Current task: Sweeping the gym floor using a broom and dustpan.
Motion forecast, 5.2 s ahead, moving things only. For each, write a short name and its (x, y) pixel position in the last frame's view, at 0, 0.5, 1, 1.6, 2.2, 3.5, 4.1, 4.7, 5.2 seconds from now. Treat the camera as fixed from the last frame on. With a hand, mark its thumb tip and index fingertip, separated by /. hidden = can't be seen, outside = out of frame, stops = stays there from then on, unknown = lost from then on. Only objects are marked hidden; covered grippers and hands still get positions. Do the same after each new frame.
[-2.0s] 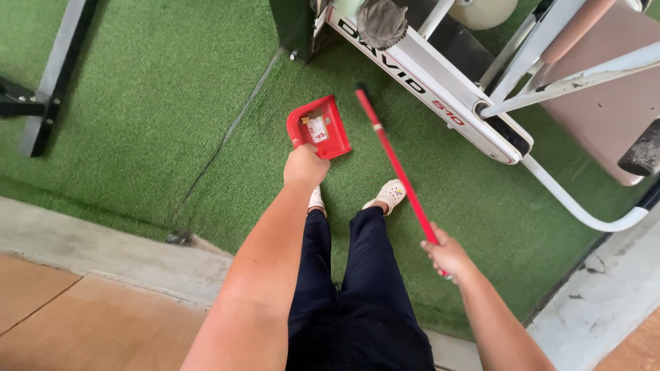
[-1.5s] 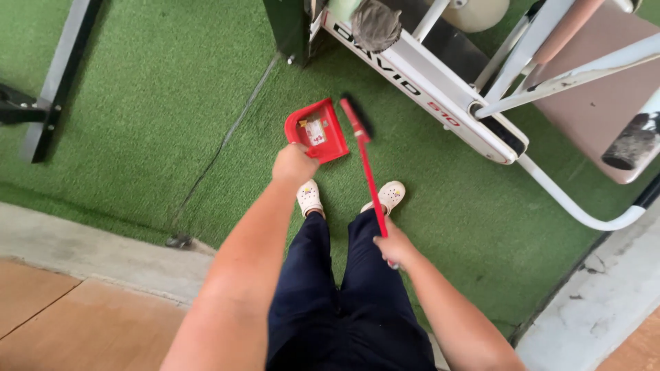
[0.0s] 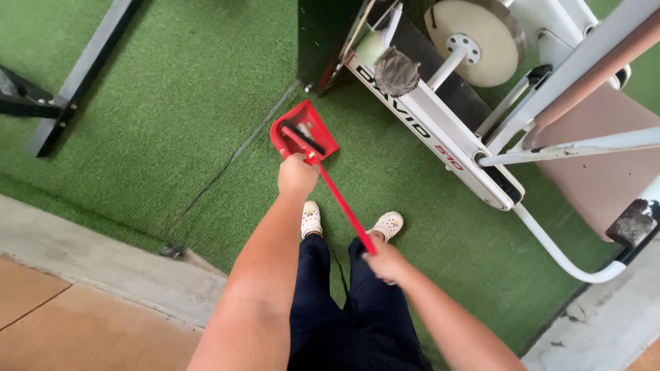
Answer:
red long-handled dustpan: (303, 133) (303, 130) (295, 138) (293, 142) (254, 138) (263, 125) (265, 130) (270, 118) (299, 120)
red broom with black bristles: (332, 188) (390, 154) (360, 149) (333, 135) (291, 124) (250, 101) (224, 86) (297, 97) (326, 110)
small silver metal piece: (307, 89) (307, 89) (307, 89) (307, 89) (307, 89) hidden (298, 102) hidden hidden
left hand: (315, 167)/(308, 162) (313, 164)/(304, 158) (292, 188)/(282, 182) (289, 185)/(278, 181) (259, 153)/(250, 135) (235, 87)/(227, 85) (242, 86)/(233, 83) (319, 107)/(311, 95) (333, 121)/(334, 116)
right hand: (364, 255)/(365, 230) (392, 206)/(394, 197) (429, 208)/(421, 178) (380, 175)/(374, 150) (315, 137)/(317, 143) (305, 100)/(306, 99) (298, 102)/(297, 100) (371, 73)/(366, 65) (400, 6)/outside

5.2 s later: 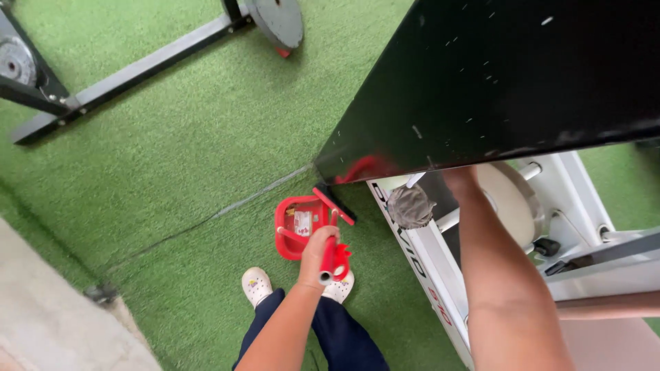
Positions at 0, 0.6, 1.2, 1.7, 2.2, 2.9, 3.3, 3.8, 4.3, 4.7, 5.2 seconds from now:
red long-handled dustpan: (300, 227) (314, 222) (309, 223) (318, 218) (324, 215) (324, 217) (317, 221) (299, 242) (268, 265) (228, 272) (183, 282)
red broom with black bristles: (332, 227) (365, 204) (370, 205) (360, 200) (369, 197) (368, 197) (361, 205) (387, 245) (347, 299) (384, 311) (303, 303)
left hand: (335, 241)/(337, 237) (403, 211)/(406, 189) (417, 197)/(421, 182) (412, 189)/(417, 177) (418, 187)/(420, 181) (423, 185)/(423, 179) (413, 195)/(416, 184) (340, 257)/(339, 233) (266, 305)/(261, 284) (220, 327)/(208, 297) (187, 346)/(176, 299)
right hand: (437, 154)/(443, 144) (438, 156)/(440, 149) (443, 161)/(440, 152) (440, 157)/(435, 151) (430, 158)/(438, 159) (436, 155)/(441, 149) (497, 167)/(473, 163) (417, 260)/(416, 244) outside/(370, 347) outside (314, 370)/(324, 354)

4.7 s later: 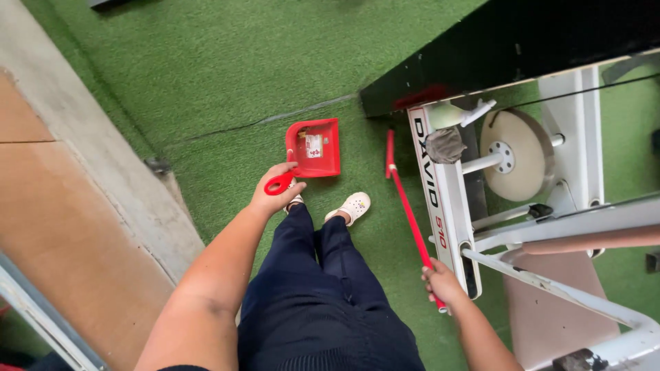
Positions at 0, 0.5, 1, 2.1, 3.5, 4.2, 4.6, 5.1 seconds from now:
red long-handled dustpan: (312, 148) (280, 148) (261, 153) (265, 222) (272, 283) stops
red broom with black bristles: (407, 211) (351, 191) (360, 162) (345, 73) (338, 241) (367, 238) (367, 232) (333, 266)
left hand: (301, 185)/(294, 164) (281, 190)/(269, 160) (239, 172)/(241, 171) (278, 280)/(273, 279) (285, 305)/(281, 305) (285, 304)/(277, 304) stops
right hand: (423, 269)/(426, 259) (354, 234)/(359, 229) (391, 232)/(395, 208) (406, 77)/(409, 71) (389, 260)/(384, 243) (405, 263)/(407, 253) (429, 255)/(426, 240) (379, 284)/(377, 266)

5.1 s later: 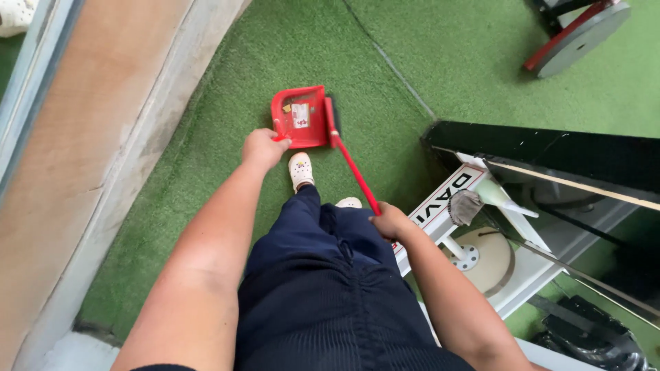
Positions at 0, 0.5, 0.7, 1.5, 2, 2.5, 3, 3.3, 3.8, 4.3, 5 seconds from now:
red long-handled dustpan: (300, 117) (296, 96) (295, 82) (305, 74) (304, 95) (284, 76) (234, 66) (226, 64) (203, 61) (201, 64) (194, 61)
red broom with black bristles: (352, 168) (445, 128) (464, 95) (429, 42) (374, 93) outside (335, 45) (322, 35) outside (309, 35) (286, 62)
left hand: (289, 140)/(276, 135) (268, 117)/(260, 117) (284, 114)/(274, 114) (296, 104)/(285, 107) (302, 118)/(293, 122) (259, 99)/(252, 104) (234, 86)/(228, 92) (221, 87)/(217, 92) (189, 88)/(184, 94) (193, 96)/(187, 101) (197, 94)/(191, 99)
right hand: (371, 217)/(376, 207) (463, 202)/(468, 188) (470, 159)/(476, 154) (505, 87)/(500, 65) (429, 117)/(428, 108) (498, 14)/outside (386, 76)/(381, 64) (404, 57)/(401, 48) (396, 46)/(402, 39) (401, 62)/(390, 40) (344, 92)/(346, 83)

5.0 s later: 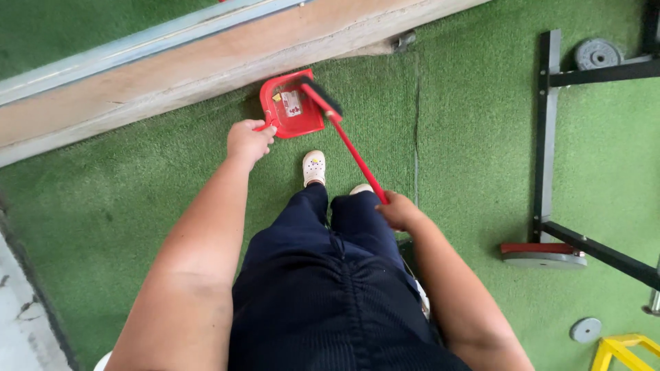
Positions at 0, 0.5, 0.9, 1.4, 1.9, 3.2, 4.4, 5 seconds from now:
red long-handled dustpan: (291, 105) (307, 107) (339, 105) (337, 115) (270, 178) (211, 239) (214, 242) (200, 259)
red broom with black bristles: (353, 153) (463, 117) (425, 119) (482, 98) (517, 89) (308, 184) (280, 219) (336, 168)
left hand: (274, 130)/(265, 125) (290, 123)/(281, 120) (323, 142)/(312, 141) (321, 148)/(310, 147) (261, 214)/(255, 213) (228, 253)/(222, 252) (226, 257)/(220, 255) (217, 275)/(213, 275)
right hand: (378, 208)/(383, 199) (499, 184)/(502, 166) (436, 171)/(439, 164) (570, 140)/(570, 144) (558, 91)/(578, 95) (348, 210)/(353, 201) (348, 232)/(344, 213) (364, 185)/(371, 185)

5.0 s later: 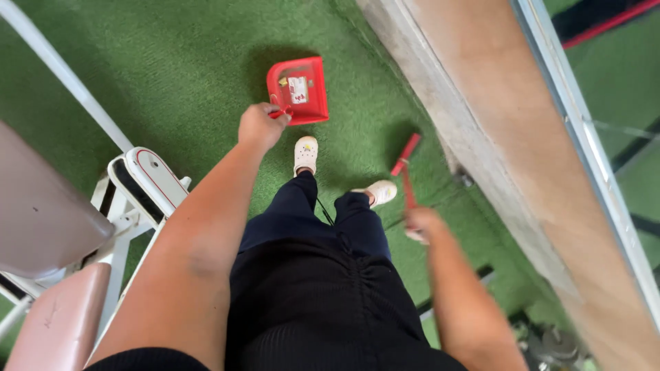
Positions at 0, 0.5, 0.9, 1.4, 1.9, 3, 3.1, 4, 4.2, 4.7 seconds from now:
red long-handled dustpan: (297, 92) (269, 99) (237, 107) (247, 139) (325, 192) (366, 247) (370, 247) (370, 254) (372, 255) (338, 268)
red broom with black bristles: (407, 183) (345, 129) (332, 6) outside (310, 55) (345, 137) (369, 163) (348, 174) (369, 200) (262, 107)
left hand: (287, 117)/(276, 110) (267, 125)/(259, 122) (238, 149)/(238, 148) (307, 207)/(301, 206) (364, 223)/(360, 223) (402, 258)/(398, 257) (402, 257)/(399, 256) (402, 259)/(399, 259) (398, 264)/(395, 265) (370, 272)/(367, 273)
right hand: (405, 214)/(408, 220) (402, 189)/(401, 168) (412, 44)/(408, 31) outside (374, 47)/(358, 37) (402, 100)/(394, 94) (419, 122)/(405, 118) (395, 144)/(387, 135) (408, 160)/(398, 156) (302, 63)/(292, 58)

